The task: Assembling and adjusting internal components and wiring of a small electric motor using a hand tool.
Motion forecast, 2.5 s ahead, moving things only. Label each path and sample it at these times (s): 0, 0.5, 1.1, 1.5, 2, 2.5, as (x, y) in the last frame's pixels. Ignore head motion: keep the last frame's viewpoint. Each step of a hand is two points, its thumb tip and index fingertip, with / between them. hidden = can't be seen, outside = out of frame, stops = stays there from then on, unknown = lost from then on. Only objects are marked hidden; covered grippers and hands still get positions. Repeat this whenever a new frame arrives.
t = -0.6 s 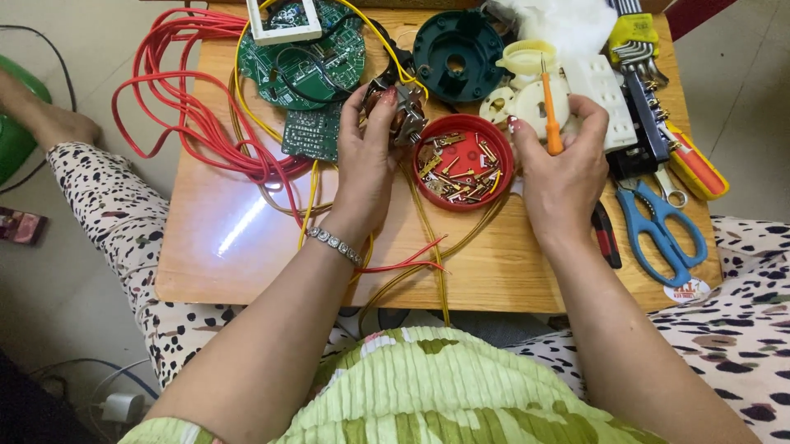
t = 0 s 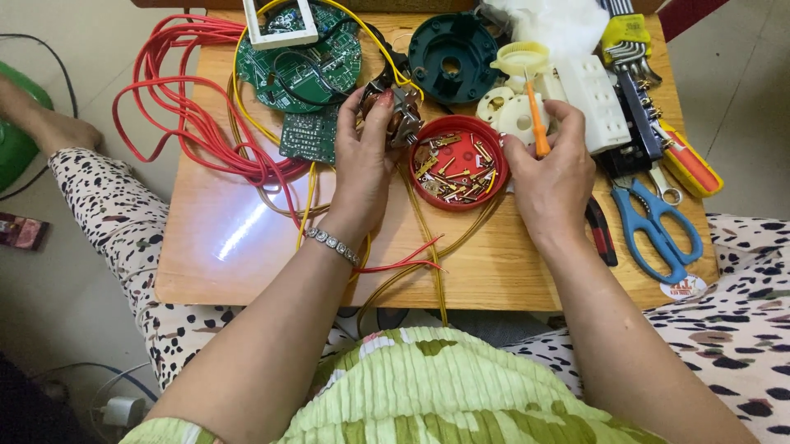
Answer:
orange screwdriver: (536, 117) (530, 118) (445, 147) (442, 143) stops
right hand: (512, 141)/(549, 102) (513, 140)/(517, 127) (453, 172)/(440, 141) (453, 166)/(442, 137) (456, 166)/(444, 138) (449, 168)/(443, 142)

